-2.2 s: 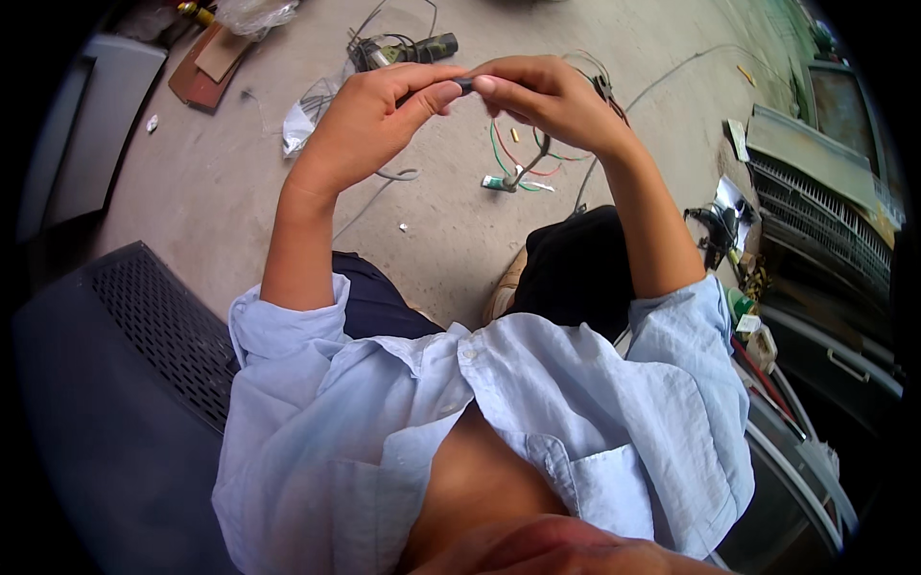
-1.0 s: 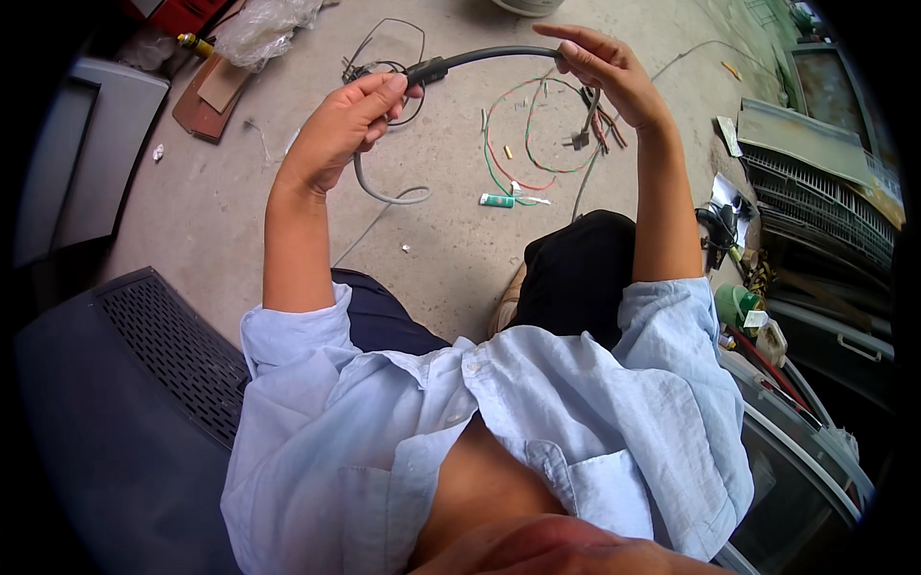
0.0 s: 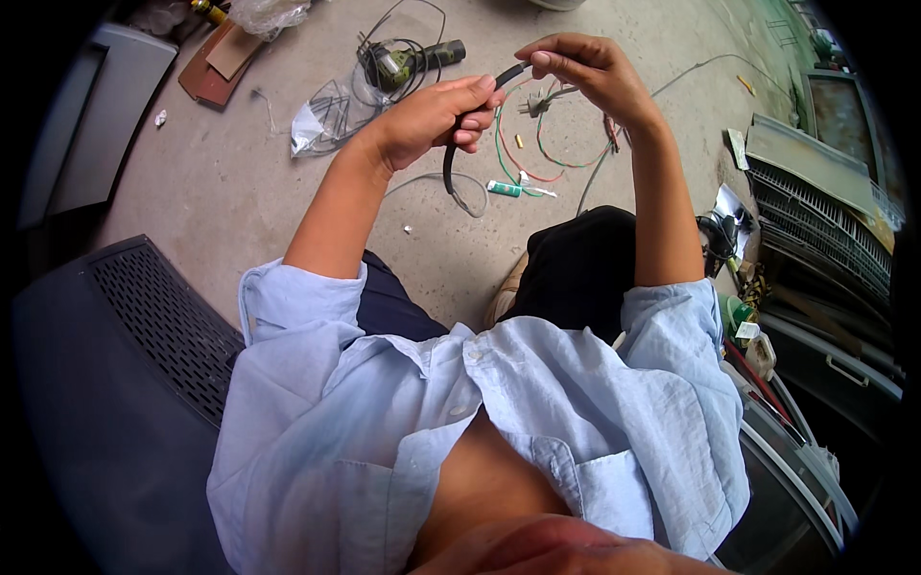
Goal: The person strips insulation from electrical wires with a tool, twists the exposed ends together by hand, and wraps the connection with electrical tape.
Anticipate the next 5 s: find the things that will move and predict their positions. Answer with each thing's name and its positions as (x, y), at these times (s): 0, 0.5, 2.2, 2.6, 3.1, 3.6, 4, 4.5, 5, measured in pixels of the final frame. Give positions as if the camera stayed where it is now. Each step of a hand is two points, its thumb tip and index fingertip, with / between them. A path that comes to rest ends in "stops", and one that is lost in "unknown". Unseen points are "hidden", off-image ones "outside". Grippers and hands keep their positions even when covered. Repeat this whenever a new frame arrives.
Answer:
gray power cord with black sleeve and plug: (463, 112) (518, 54) (553, 89) (553, 96) (547, 91) (551, 114) (543, 103) stops
left hand: (496, 78)/(494, 110) (471, 85)/(483, 112) (467, 80)/(471, 62) (466, 82)/(458, 81) (464, 87)/(459, 95) (461, 82)/(461, 89) (466, 84)/(466, 89) (464, 89)/(465, 90) (465, 96)/(461, 96)
right hand: (534, 59)/(520, 58) (608, 30)/(593, 33) (511, 73)/(501, 77) (507, 87)/(497, 91) (504, 91)/(493, 91) (494, 81)/(487, 95) (500, 81)/(487, 97) (498, 84)/(488, 99) (491, 95)/(490, 106)

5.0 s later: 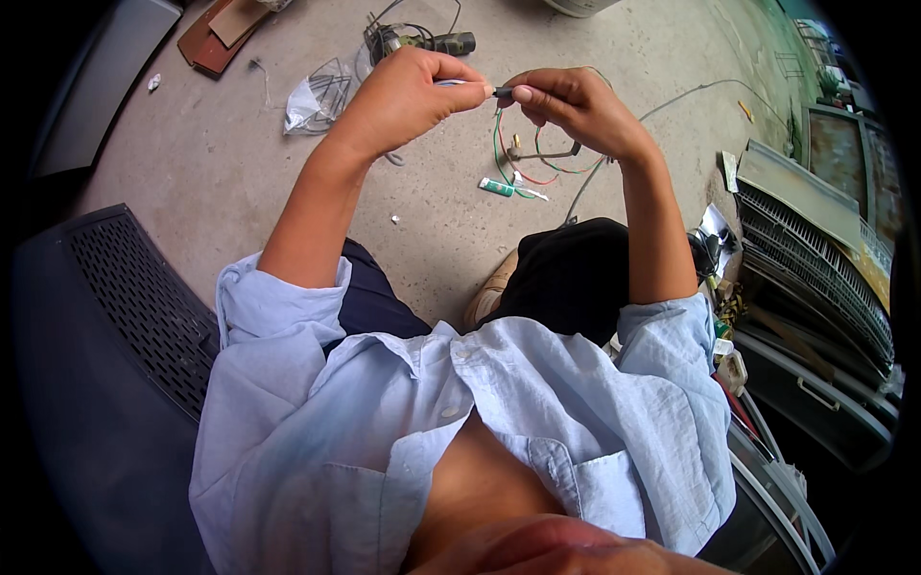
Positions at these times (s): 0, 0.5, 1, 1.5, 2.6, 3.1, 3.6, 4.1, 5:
gray power cord with black sleeve and plug: (561, 115) (570, 104) (573, 121) (575, 123) (579, 122) (582, 111) (542, 68) (561, 39) (542, 83)
left hand: (487, 91)/(479, 91) (484, 72)/(489, 60) (490, 68)/(490, 55) (498, 72)/(496, 62) (489, 66)/(489, 53) (465, 40)/(481, 71) (519, 82)/(530, 91) (531, 79)/(534, 89) (518, 130)/(525, 136)
right hand: (513, 95)/(508, 105) (523, 77)/(511, 88) (529, 71)/(514, 97) (529, 78)/(517, 98) (523, 76)/(515, 72) (528, 75)/(519, 79) (551, 63)/(543, 59) (610, 97)/(584, 91) (543, 67)/(531, 71)

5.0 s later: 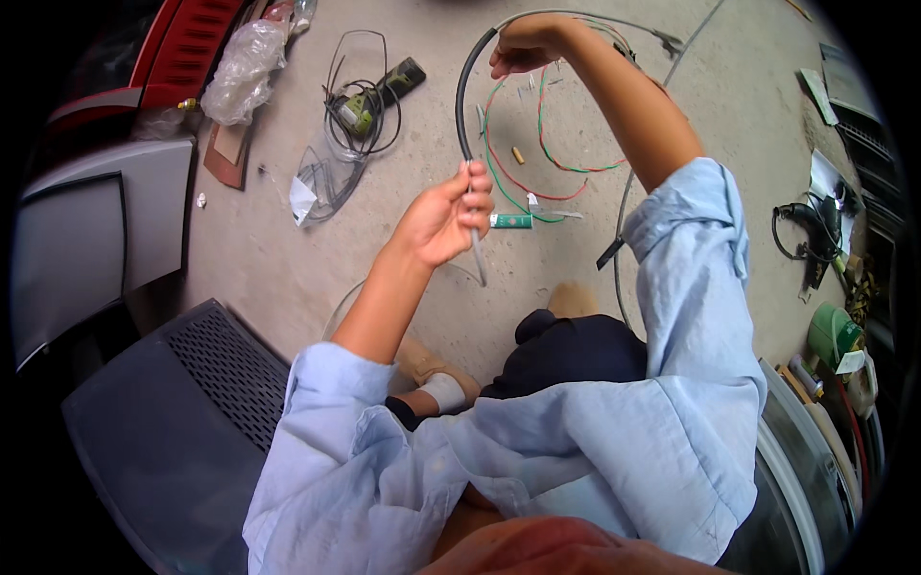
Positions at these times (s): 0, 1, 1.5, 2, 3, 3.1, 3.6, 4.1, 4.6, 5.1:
gray power cord with black sleeve and plug: (462, 89) (481, 122) (487, 122) (492, 117) (477, 159) (475, 163) (501, 174) (506, 167) (508, 163) (517, 162)
left hand: (464, 164)/(473, 169) (476, 183)/(492, 192) (473, 183)/(490, 192) (472, 178)/(487, 186) (476, 99)/(509, 108) (489, 101)/(513, 112) (503, 114)/(507, 132) (500, 127)/(506, 144) (505, 135)/(511, 150) (514, 141)/(522, 159)
right hand: (499, 54)/(491, 66) (478, 144)/(468, 150) (471, 155)/(469, 163) (470, 161)/(467, 160) (514, 75)/(509, 79) (518, 71)/(513, 76) (519, 71)/(515, 72) (522, 62)/(518, 60) (525, 47)/(522, 49) (534, 51)/(531, 56)

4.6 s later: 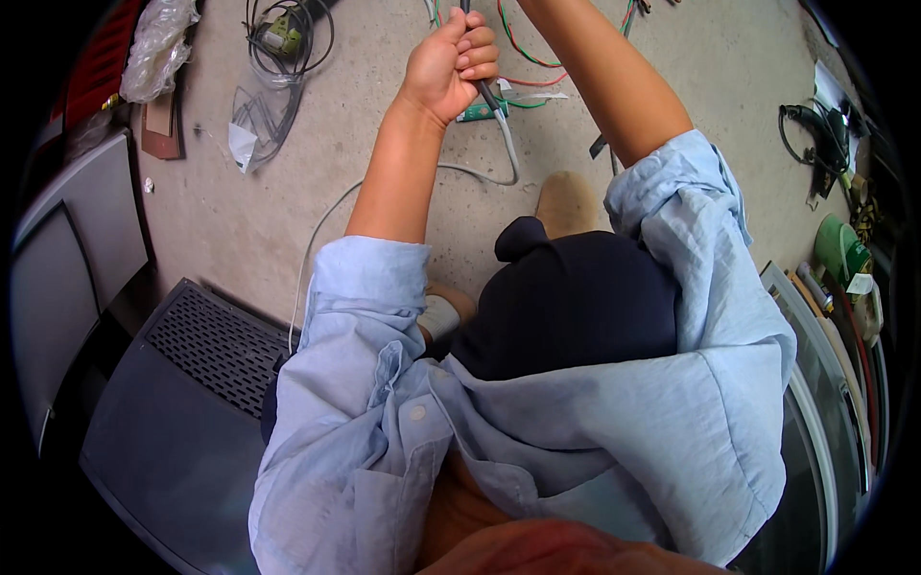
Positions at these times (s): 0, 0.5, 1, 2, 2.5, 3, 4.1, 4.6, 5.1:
gray power cord with black sleeve and plug: (471, 46) (481, 45) (472, 36) outside outside outside (471, 73) (493, 83) (496, 89)
left hand: (461, 11)/(472, 25) (474, 17)/(487, 35) (466, 55)/(497, 69) (380, 73)/(393, 62) (372, 58)/(399, 51) (378, 55)/(401, 56) outside/(531, 12) outside/(531, 21) (521, 0)/(527, 19)

